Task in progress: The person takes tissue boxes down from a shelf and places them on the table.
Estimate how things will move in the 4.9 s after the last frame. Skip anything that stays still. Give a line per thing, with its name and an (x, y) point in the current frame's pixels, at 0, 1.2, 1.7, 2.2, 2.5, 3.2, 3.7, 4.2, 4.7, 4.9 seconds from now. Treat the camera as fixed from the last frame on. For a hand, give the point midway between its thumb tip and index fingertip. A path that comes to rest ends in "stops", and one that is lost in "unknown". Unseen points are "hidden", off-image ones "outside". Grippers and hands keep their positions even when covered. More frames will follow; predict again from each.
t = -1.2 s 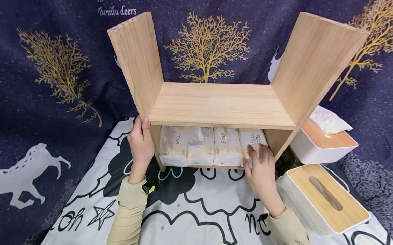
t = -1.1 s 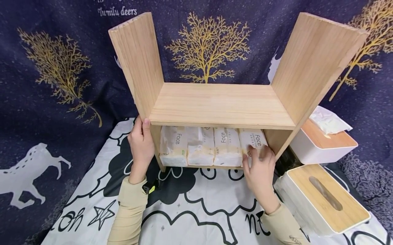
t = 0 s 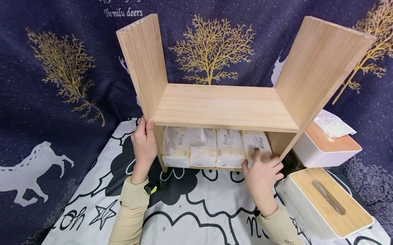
white and beige Face tissue pack: (258, 149) (259, 152) (258, 152) (259, 152) (259, 154) (259, 155) (259, 158) (261, 162) stops
right hand: (251, 154) (255, 161) (255, 159) (255, 160) (255, 161) (259, 164) (261, 167) stops

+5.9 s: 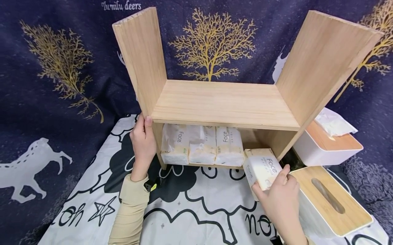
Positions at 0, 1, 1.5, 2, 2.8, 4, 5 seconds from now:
white and beige Face tissue pack: (263, 172) (256, 188) (259, 192) (260, 198) (258, 203) stops
right hand: (273, 175) (270, 189) (267, 193) (262, 200) (252, 188) (231, 149) (227, 153)

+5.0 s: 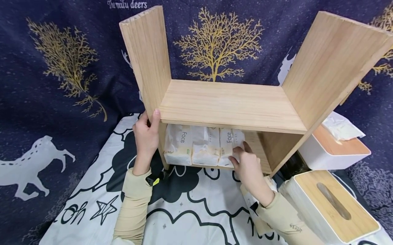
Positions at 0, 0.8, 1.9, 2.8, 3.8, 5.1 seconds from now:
white and beige Face tissue pack: (232, 148) (235, 150) (236, 153) (236, 154) (237, 153) (236, 157)
right hand: (231, 155) (236, 159) (243, 160) (245, 159) (246, 151) (236, 160)

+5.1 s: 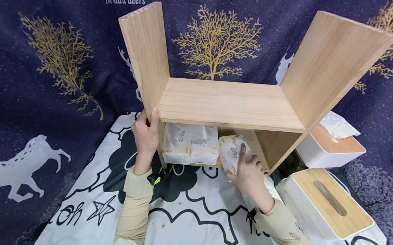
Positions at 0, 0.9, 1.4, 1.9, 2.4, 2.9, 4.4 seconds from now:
white and beige Face tissue pack: (235, 156) (236, 154) (235, 156) (234, 155) (237, 155) (242, 161) (225, 198)
right hand: (235, 158) (245, 152) (244, 158) (242, 156) (247, 156) (253, 162) (236, 201)

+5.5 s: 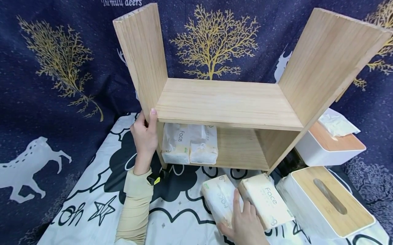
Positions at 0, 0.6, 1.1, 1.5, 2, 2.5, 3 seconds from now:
opened white and beige tissue pack: (203, 145) (203, 145) (203, 145) (204, 144) (210, 143) (208, 141) (209, 140)
right hand: (227, 209) (225, 179) (219, 154) (215, 150) (224, 148) (214, 143) (218, 141)

